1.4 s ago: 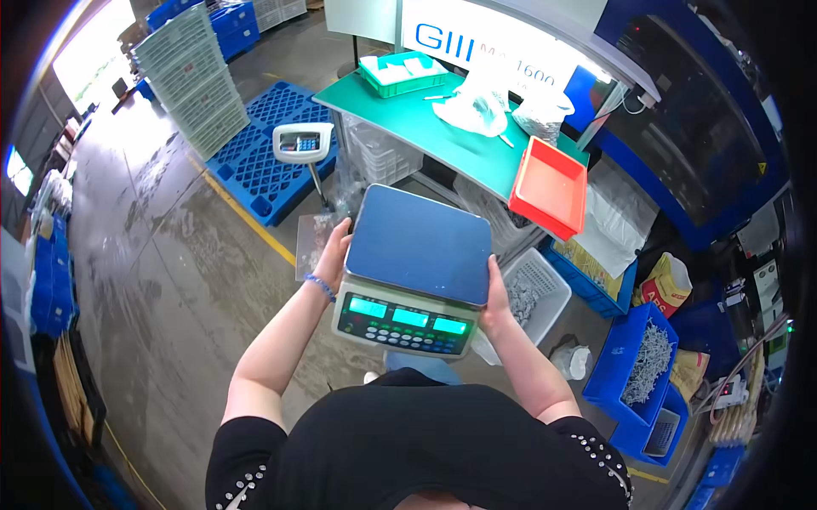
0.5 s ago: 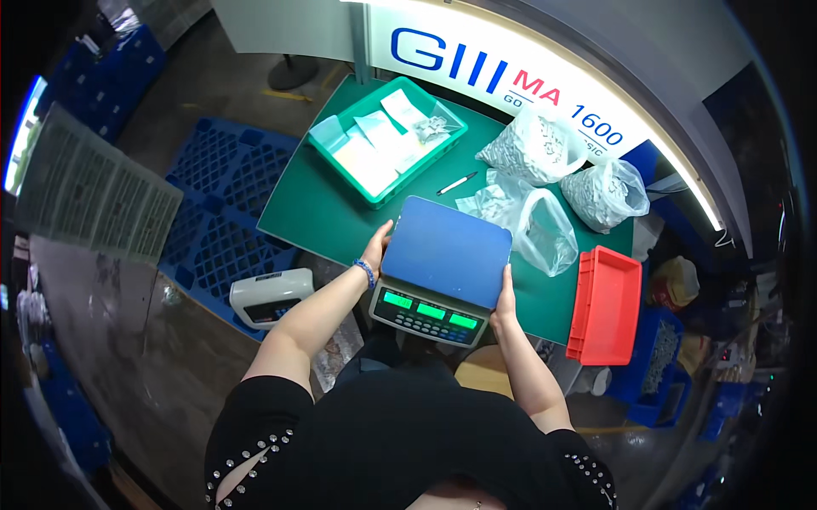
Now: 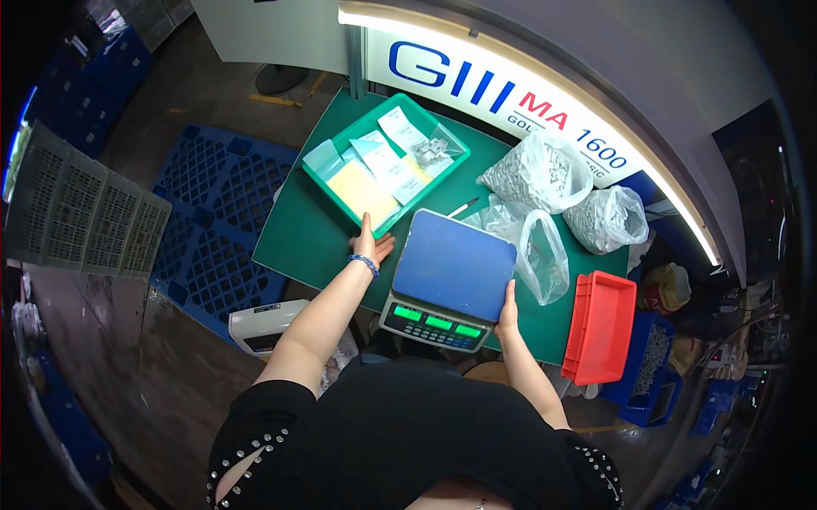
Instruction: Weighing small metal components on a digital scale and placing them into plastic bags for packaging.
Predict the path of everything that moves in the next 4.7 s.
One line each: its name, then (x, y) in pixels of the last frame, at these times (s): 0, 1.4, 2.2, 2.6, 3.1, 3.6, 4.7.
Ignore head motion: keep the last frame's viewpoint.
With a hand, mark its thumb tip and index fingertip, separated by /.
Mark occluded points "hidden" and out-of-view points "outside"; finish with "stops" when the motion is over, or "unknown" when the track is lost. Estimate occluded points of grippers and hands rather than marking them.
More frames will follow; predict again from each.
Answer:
digital scale with blue platform: (451, 277) (428, 270) (428, 270) (428, 270) (431, 257) (448, 240) (445, 231)
green tray with papers: (386, 162) (397, 110) stops
clear plastic bag with a few parts: (526, 245) (519, 215) (560, 203) stops
black and white pen: (462, 208) (462, 208) (462, 208) (483, 195) (499, 190) stops
left hand: (366, 214)/(371, 230) (391, 176)/(394, 176) (368, 226)/(372, 230) (354, 256)/(360, 259) (371, 234)/(384, 243) (387, 214)/(401, 229) (350, 256)/(355, 258)
right hand: (513, 282)/(494, 281) (551, 234)/(550, 224) (479, 197)/(475, 189) (498, 207)/(499, 199) (503, 264)/(484, 260) (519, 252)/(499, 248) (497, 250)/(484, 254)

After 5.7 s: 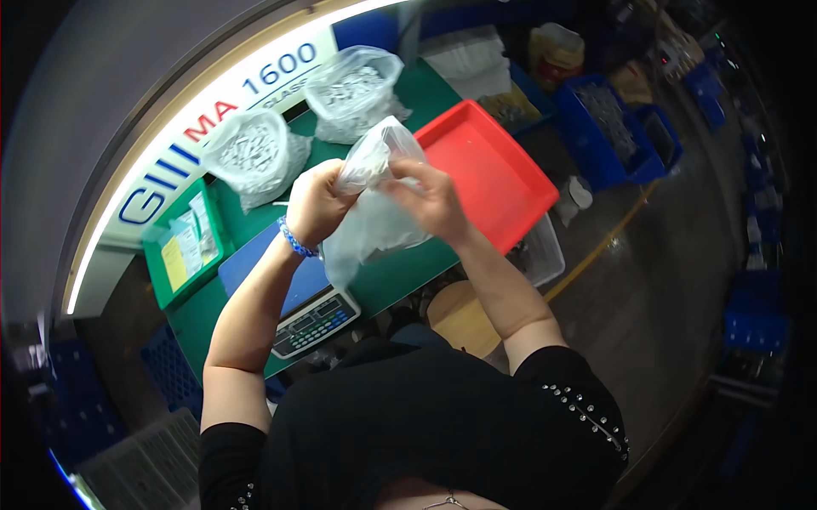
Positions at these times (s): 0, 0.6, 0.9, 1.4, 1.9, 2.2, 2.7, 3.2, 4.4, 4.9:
clear plastic bag with a few parts: (374, 198) (505, 152) (490, 172) (496, 179) (501, 158) (489, 150) (445, 234) (408, 211) (413, 239) (406, 217)
left hand: (374, 193)/(364, 152) (470, 132)/(471, 132) (448, 158)/(447, 159) (446, 167)/(443, 168) (404, 220)/(414, 219) (361, 259)/(373, 255) (371, 270)/(398, 266) (335, 254)/(335, 224) (389, 253)/(385, 239) (342, 251)/(347, 231)
right hand: (404, 186)/(396, 178) (538, 196)/(540, 187) (533, 168)/(539, 167) (531, 129)/(531, 122) (541, 115)/(538, 105) (571, 95)/(572, 87) (529, 263)/(512, 248) (503, 235)/(499, 227) (447, 185)/(432, 194) (453, 153)/(439, 160)

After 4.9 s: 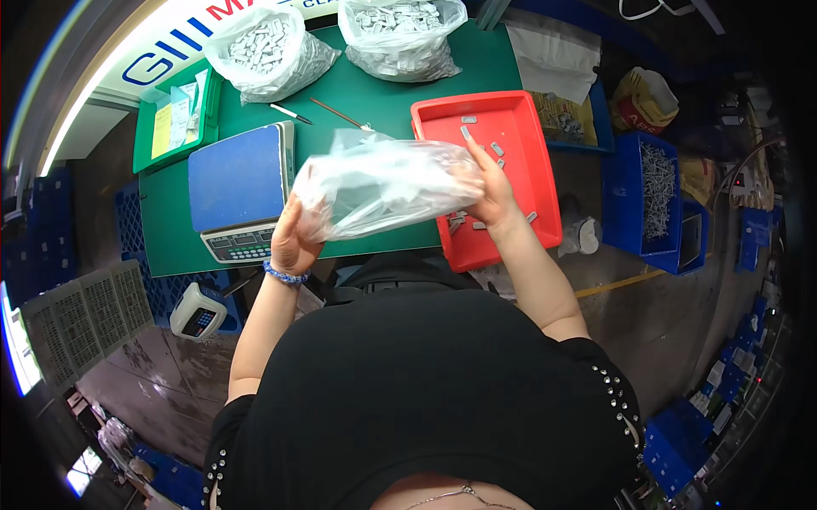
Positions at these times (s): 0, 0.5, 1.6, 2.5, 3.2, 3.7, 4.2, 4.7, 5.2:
clear plastic bag with a few parts: (383, 186) (342, 167) (378, 202) (377, 204) stops
small gray parts: hidden hidden hidden (479, 160) (386, 207) hidden hidden hidden hidden
small gray parts: hidden hidden hidden hidden hidden (463, 152) (473, 158) (379, 210) hidden
left hand: (294, 197)/(312, 176) (295, 174)/(296, 149) (353, 216)/(339, 198) (349, 222)/(339, 201) (348, 222)/(339, 204) stops
right hand: (471, 143)/(451, 143) (392, 212)/(378, 186) (494, 181)/(496, 173) (479, 174)/(476, 161) (405, 203)/(402, 188) (468, 162)/(463, 150) (472, 164)/(478, 158) (403, 199)/(405, 184) (453, 160)/(449, 147)

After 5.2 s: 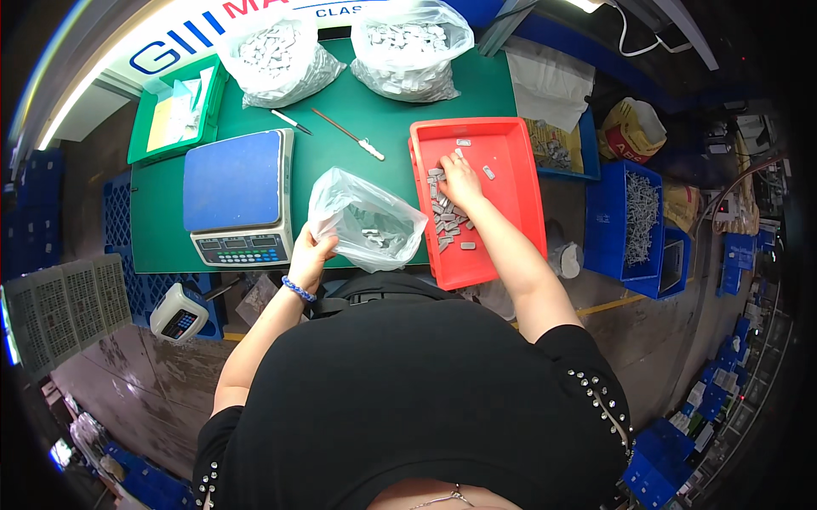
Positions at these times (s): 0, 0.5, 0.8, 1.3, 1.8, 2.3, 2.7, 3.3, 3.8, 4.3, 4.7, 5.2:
small gray parts: hidden hidden hidden hidden hidden hidden hidden hidden hidden (441, 203) (389, 217) hidden
right hand: (445, 181)/(442, 168) (446, 185)/(450, 170) (445, 179)/(450, 174) (439, 196)/(435, 177) (423, 186)/(423, 181) (436, 183)/(431, 180) (438, 179)/(434, 174) (410, 209)/(411, 201) (448, 206)/(443, 198) (448, 208)/(450, 201) (405, 222)/(404, 215) (442, 180)/(447, 175)

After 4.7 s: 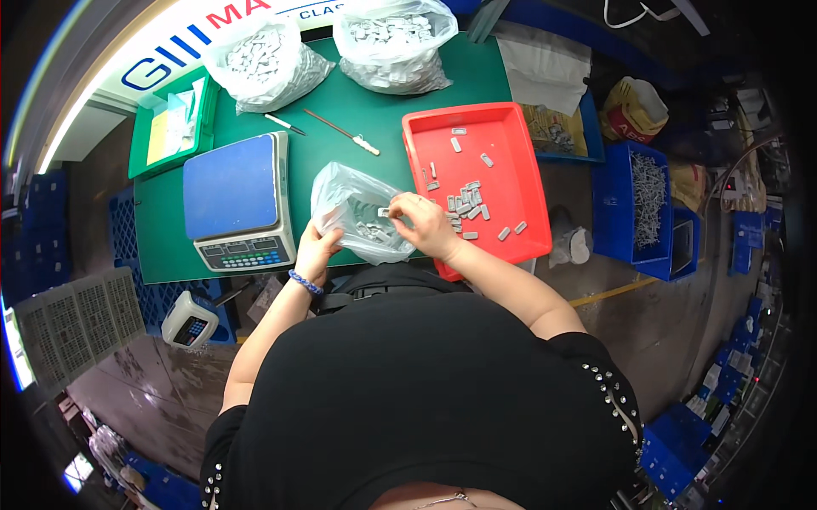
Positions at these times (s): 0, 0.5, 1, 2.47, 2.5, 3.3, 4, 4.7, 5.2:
right hand: (402, 215)/(400, 208) (440, 171)/(445, 165) (391, 216)/(388, 204) (428, 189)/(431, 180) (429, 190)/(431, 181) (449, 148)/(456, 126) (454, 154)/(456, 143) (422, 188)/(424, 176) (471, 190)/(470, 176)

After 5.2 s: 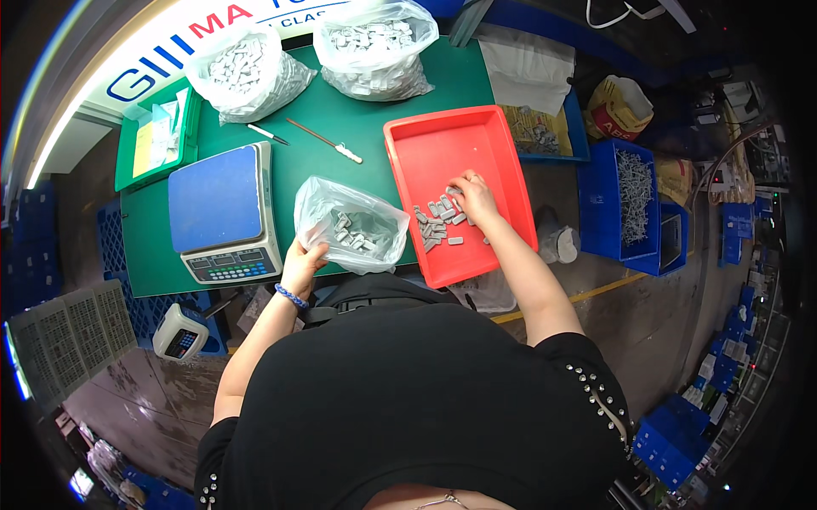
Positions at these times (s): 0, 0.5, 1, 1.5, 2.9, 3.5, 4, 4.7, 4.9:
small gray parts: hidden hidden hidden hidden (439, 209) (369, 221) hidden hidden hidden
right hand: (456, 195)/(454, 181) (457, 192)/(458, 184) (386, 222)/(385, 203) (461, 215)/(461, 205) (444, 212)/(445, 202) (381, 221)/(382, 206) (425, 218)/(427, 207) (420, 216)/(422, 203) (419, 215)/(419, 202)

